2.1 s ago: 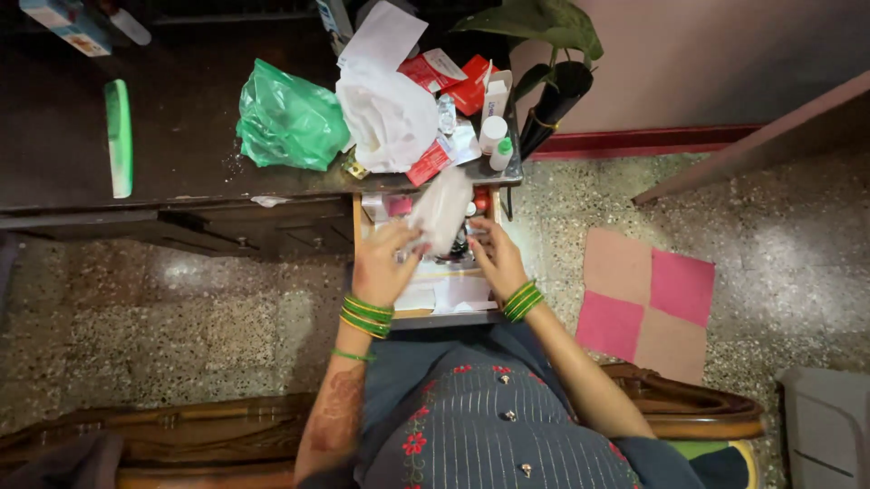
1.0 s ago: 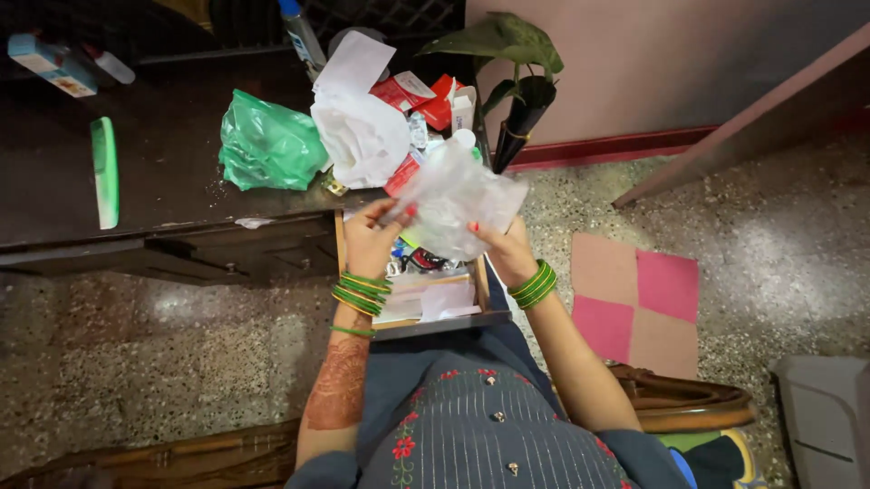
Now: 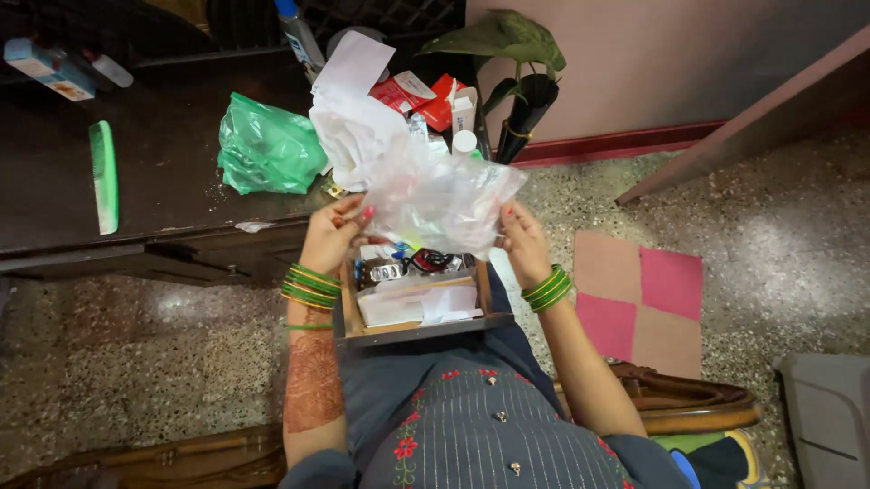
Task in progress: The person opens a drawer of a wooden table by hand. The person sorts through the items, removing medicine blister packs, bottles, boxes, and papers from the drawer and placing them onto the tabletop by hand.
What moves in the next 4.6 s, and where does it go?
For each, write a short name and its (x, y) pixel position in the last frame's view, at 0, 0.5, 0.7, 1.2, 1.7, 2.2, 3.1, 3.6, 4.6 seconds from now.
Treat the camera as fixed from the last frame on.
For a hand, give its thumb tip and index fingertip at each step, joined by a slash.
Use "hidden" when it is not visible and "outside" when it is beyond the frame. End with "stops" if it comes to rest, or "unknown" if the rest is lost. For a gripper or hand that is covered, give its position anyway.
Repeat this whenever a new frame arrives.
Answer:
clear plastic bag: (442, 198) outside (394, 14) (390, 85) stops
long white packet: (405, 302) (405, 302) (405, 302) (405, 302) (435, 308) (441, 315) (460, 252) (458, 257) (441, 277)
left hand: (362, 221)/(370, 194) (330, 61)/(324, 41) (346, 48)/(343, 39) (383, 154)/(353, 125) (422, 314)/(421, 292) (415, 317)/(421, 312) (424, 298)/(425, 284) (447, 313)/(403, 258) (410, 271)/(407, 259)
right hand: (507, 207)/(490, 209) (459, 254)/(448, 246) (460, 263)/(449, 251) (475, 268)/(465, 264) (467, 279)/(463, 274) (477, 275)/(473, 271) (468, 276)/(471, 248) (471, 260)/(461, 244) (450, 269)/(441, 259)

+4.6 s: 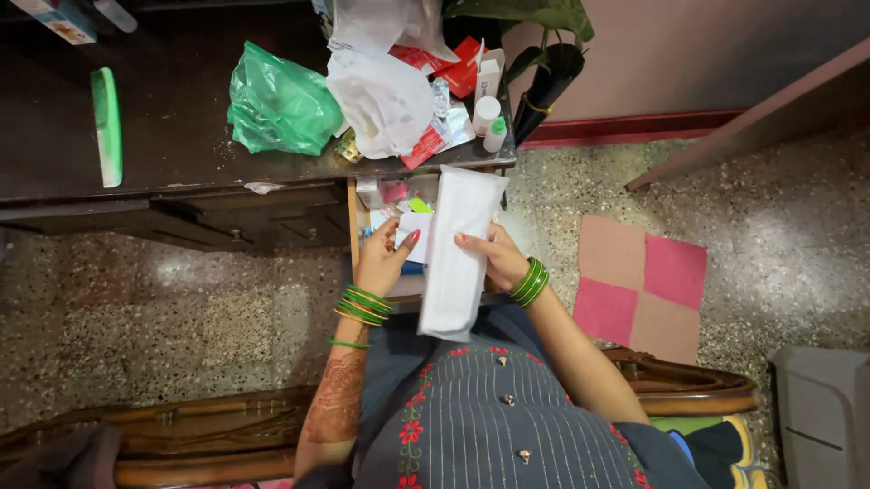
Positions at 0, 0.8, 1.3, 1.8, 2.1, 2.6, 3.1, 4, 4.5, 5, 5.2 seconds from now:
long white packet: (459, 253) (350, 143) (284, 58) (279, 129) stops
small white paper slip: (413, 236) (442, 212) (447, 218) (445, 223) (436, 226) (311, 146) (272, 152) stops
narrow silver blister strip: (402, 246) (402, 246) (402, 246) (402, 246) (402, 246) (402, 246) (402, 246) (405, 247) (414, 212) (321, 124) (319, 127)
left hand: (417, 238)/(413, 225) (362, 207)/(349, 193) (296, 102)/(260, 82) (366, 191)/(355, 184) (428, 229)/(423, 226) (308, 138)/(295, 131) (319, 129)/(278, 99) (400, 251)/(398, 240) (399, 242)/(401, 219) (325, 135)/(312, 118) (344, 169)/(326, 152)
right hand: (461, 238)/(451, 227) (491, 211)/(463, 208) (469, 225)/(460, 211) (462, 235)/(458, 216) (457, 234)/(458, 218) (472, 253)/(469, 246) (475, 253)/(474, 245) (471, 253)/(469, 246) (468, 255)/(465, 249) stops

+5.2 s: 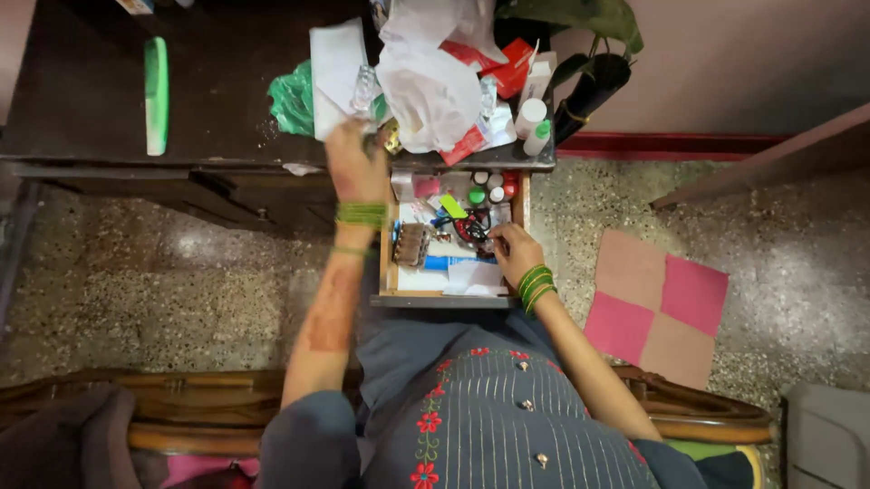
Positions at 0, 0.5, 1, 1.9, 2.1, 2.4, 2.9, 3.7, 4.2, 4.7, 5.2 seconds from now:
grey blister pack: (411, 244) (412, 239) (414, 234) (461, 247) (470, 243) (470, 241) (439, 228) (432, 216) (353, 107) (365, 80) (351, 83)
silver foil blister pack: hidden hidden hidden hidden hidden hidden (446, 242) (438, 196) (357, 85) (468, 97) (468, 97)
pinkish printed blister pack: hidden hidden hidden (484, 234) (479, 240) (484, 237) (486, 226) (456, 237) (444, 240) (441, 236) (443, 232)
left hand: (380, 143)/(363, 124) (417, 226)/(406, 204) (417, 244)/(410, 228) (470, 265)/(450, 231) (457, 260)/(449, 228) (467, 261)/(459, 235) (426, 232)/(422, 229) (423, 212)/(420, 204) (355, 120)/(322, 98) (365, 107)/(346, 78) (419, 226)/(412, 209)
right hand: (497, 242)/(493, 235) (497, 242)/(494, 235) (497, 246)/(493, 238) (482, 241)/(475, 227) (484, 241)/(475, 230) (484, 237)/(477, 225) (500, 218)/(488, 211) (475, 214)/(466, 205) (473, 251)/(468, 237) (471, 245)/(465, 231) (466, 239)/(462, 226)

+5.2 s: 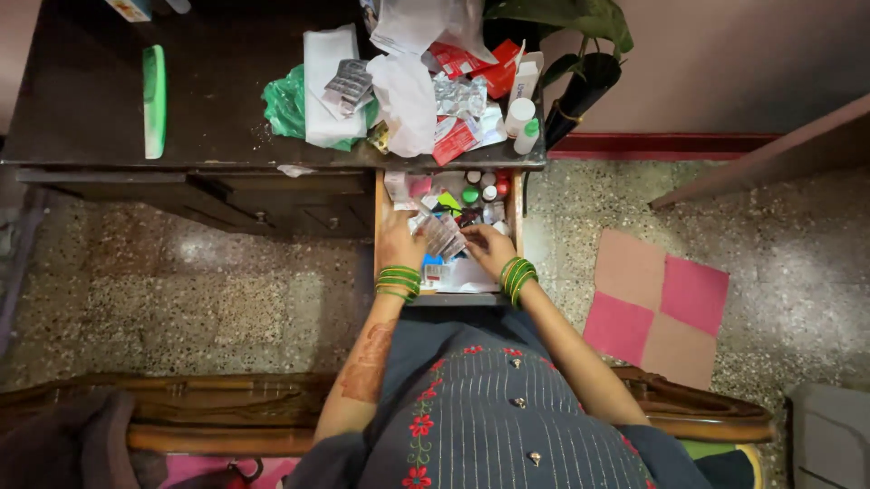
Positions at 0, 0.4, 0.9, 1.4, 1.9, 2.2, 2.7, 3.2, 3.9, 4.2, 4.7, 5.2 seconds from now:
pinkish printed blister pack: (444, 238) (443, 235) (441, 236) (440, 239) (441, 236) (443, 236) (439, 232) (437, 219) (440, 218) (436, 222) (441, 231) (439, 237)
small yellow blister pack: hidden (424, 245) (418, 213) (375, 117) (377, 130) stops
red and white medicine strip: hidden hidden hidden hidden hidden hidden (401, 226) (390, 96) (386, 59) hidden hidden hidden
crumpled white paper: (404, 105) (404, 105) (404, 105) (404, 105) (404, 105) (404, 105) (404, 105) (404, 105) (396, 50) (374, 94) stops
left hand: (421, 232)/(413, 214) (429, 250)/(429, 235) (405, 207)/(410, 194) (370, 118)/(372, 87) (396, 194)/(391, 180) (412, 235)/(412, 218) (410, 236)/(410, 236) (396, 101)/(396, 87) (393, 62)/(377, 53) (401, 142)/(376, 129) (442, 251)/(431, 216) (406, 224)/(408, 214)

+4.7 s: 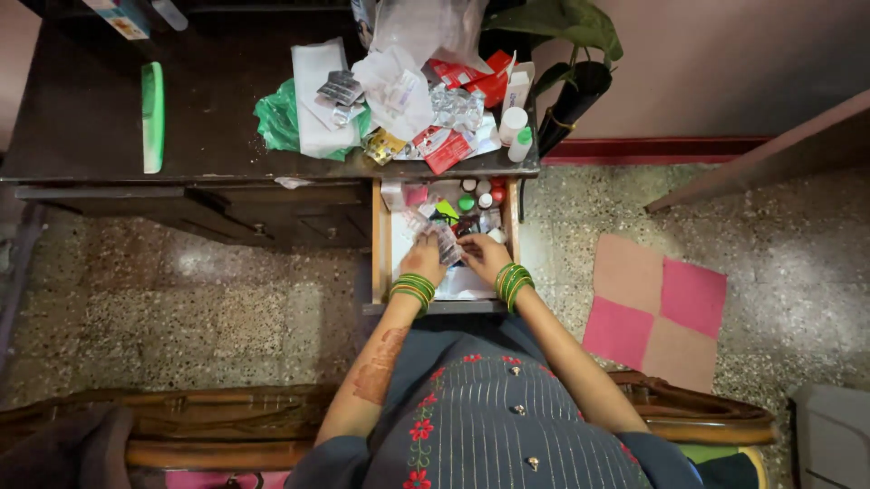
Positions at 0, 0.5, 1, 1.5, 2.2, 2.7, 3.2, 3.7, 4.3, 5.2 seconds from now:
pinkish printed blister pack: (443, 244) (440, 251) (439, 252) (431, 248) (419, 244) (419, 244) (416, 241) (402, 223) (376, 71) (388, 114)
white printed blister pack: hidden (416, 234) (415, 237) (431, 217) (412, 83) (423, 106) stops
left hand: (444, 265)/(433, 231) (408, 238)/(410, 228) (414, 239)/(412, 232) (419, 243)/(418, 242) (393, 109)/(386, 101) (410, 138)/(409, 116) (440, 258)/(419, 235) (401, 226)/(400, 223) (374, 93)/(361, 70) (415, 234)/(422, 217)
right hand: (464, 255)/(460, 241) (461, 258)/(460, 245) (460, 259)/(457, 246) (462, 256)/(457, 244) (462, 253)/(457, 241) (465, 255)/(460, 243) (463, 257)/(458, 244) (459, 254)/(456, 242) (459, 252)/(455, 240) (462, 236)/(459, 222)

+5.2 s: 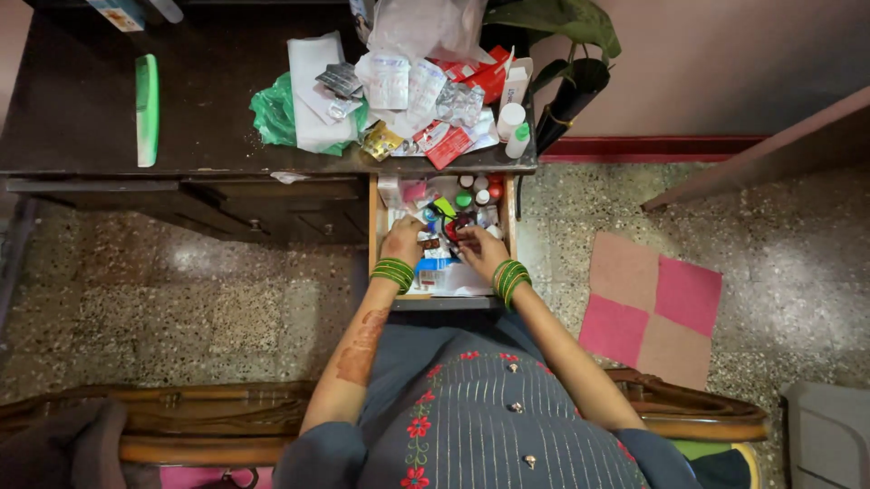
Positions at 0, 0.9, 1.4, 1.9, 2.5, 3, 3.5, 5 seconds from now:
blister strip of brown tablets: (428, 244) (389, 130) (383, 105) (381, 117) stops
small red-marked blister piece: (427, 277) (427, 277) (427, 277) (427, 277) (424, 270) (398, 156) (416, 141) (413, 134)
tangled red and black cord: (458, 228) (458, 228) (458, 228) (458, 228) (458, 228) (458, 253) (452, 262) (428, 236)
left hand: (417, 245)/(424, 228) (389, 134)/(393, 122) (370, 112)/(375, 103) (442, 285)/(442, 262) (429, 276)/(426, 272) (403, 167)/(395, 150) (412, 160)/(401, 138) (419, 240)/(412, 234)
right hand: (463, 247)/(460, 233) (463, 261)/(459, 246) (465, 262)/(461, 249) (476, 258)/(471, 243) (477, 261)/(474, 250) (466, 263)/(467, 238) (469, 262)/(456, 237) (472, 252)/(461, 237)

